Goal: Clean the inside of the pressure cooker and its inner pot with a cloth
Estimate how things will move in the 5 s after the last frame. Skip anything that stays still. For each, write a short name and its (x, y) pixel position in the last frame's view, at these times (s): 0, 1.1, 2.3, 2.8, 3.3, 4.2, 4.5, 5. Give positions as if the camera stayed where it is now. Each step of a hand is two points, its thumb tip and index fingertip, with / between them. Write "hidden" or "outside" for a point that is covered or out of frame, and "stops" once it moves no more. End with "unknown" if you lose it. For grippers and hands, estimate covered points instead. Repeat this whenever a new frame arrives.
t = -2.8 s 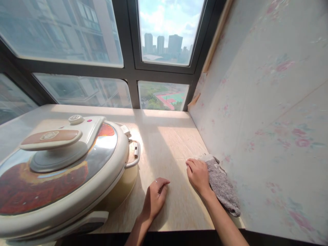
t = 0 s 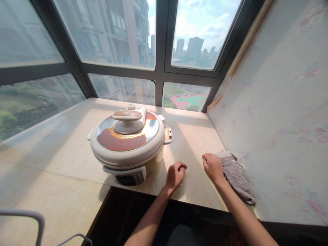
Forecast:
white and gold pressure cooker: (128, 147) (128, 147) (134, 147) (133, 142) stops
left hand: (182, 168)/(188, 168) (172, 181)/(178, 182) (97, 162)/(106, 152) (104, 156)/(111, 146) (109, 160)/(113, 156) (183, 170)/(186, 169) (181, 170)/(185, 170) (179, 172)/(185, 172)

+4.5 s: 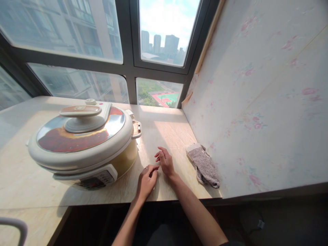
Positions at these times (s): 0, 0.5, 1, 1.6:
right hand: (160, 151)/(157, 148) (162, 144)/(160, 142) (90, 111)/(89, 96) (83, 123)/(73, 110)

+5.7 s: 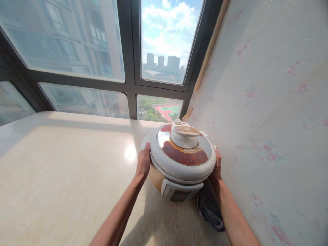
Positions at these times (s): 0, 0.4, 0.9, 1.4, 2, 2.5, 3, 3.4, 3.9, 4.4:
left hand: (148, 142)/(157, 147) (137, 171)/(139, 162) (131, 185)/(137, 181) (131, 186)/(136, 183) (131, 186)/(136, 182) (131, 187)/(137, 181) (130, 190)/(137, 184) stops
right hand: (214, 148)/(205, 148) (188, 206)/(187, 202) (133, 173)/(133, 172) (132, 175)/(131, 176) (132, 176)/(131, 176) (132, 177)/(130, 177) (133, 179)/(132, 179) stops

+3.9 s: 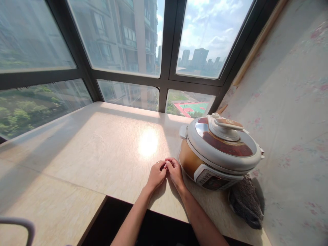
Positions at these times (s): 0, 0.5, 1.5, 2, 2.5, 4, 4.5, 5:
white and gold pressure cooker: (219, 154) (219, 154) (219, 154) (219, 154) (219, 154) (214, 154) (205, 154) (153, 147)
left hand: (166, 167)/(170, 165) (166, 167)/(170, 167) (165, 168)/(170, 166) (165, 168)/(170, 167) (167, 168)/(170, 167) (187, 129)/(186, 137) (172, 132)/(173, 141) (117, 131)/(121, 141)
right hand: (167, 161)/(165, 161) (166, 161)/(165, 160) (167, 161)/(165, 161) (167, 161)/(166, 161) (169, 165)/(167, 163) (254, 142)/(246, 143) (237, 140)/(235, 138) (182, 128)/(180, 127)

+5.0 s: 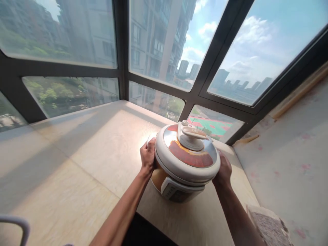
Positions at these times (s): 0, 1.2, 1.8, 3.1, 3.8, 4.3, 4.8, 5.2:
white and gold pressure cooker: (184, 164) (127, 130) stops

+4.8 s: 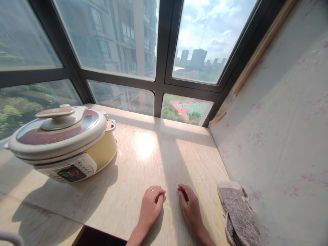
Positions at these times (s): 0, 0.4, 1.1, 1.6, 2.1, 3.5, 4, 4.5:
white and gold pressure cooker: (66, 145) (66, 145) (66, 145) (66, 145) (66, 145) (75, 148) (77, 148) (80, 157)
left hand: (160, 194)/(165, 195) (160, 194)/(164, 196) (158, 196)/(164, 195) (158, 197)/(164, 196) (150, 196)/(157, 196) (19, 143)/(29, 144) unknown
right hand: (181, 191)/(178, 187) (181, 192)/(177, 188) (181, 193)/(179, 188) (180, 193)/(179, 188) (179, 191)/(180, 184) (102, 122)/(106, 124) (106, 124)/(107, 127) (113, 131)/(115, 136)

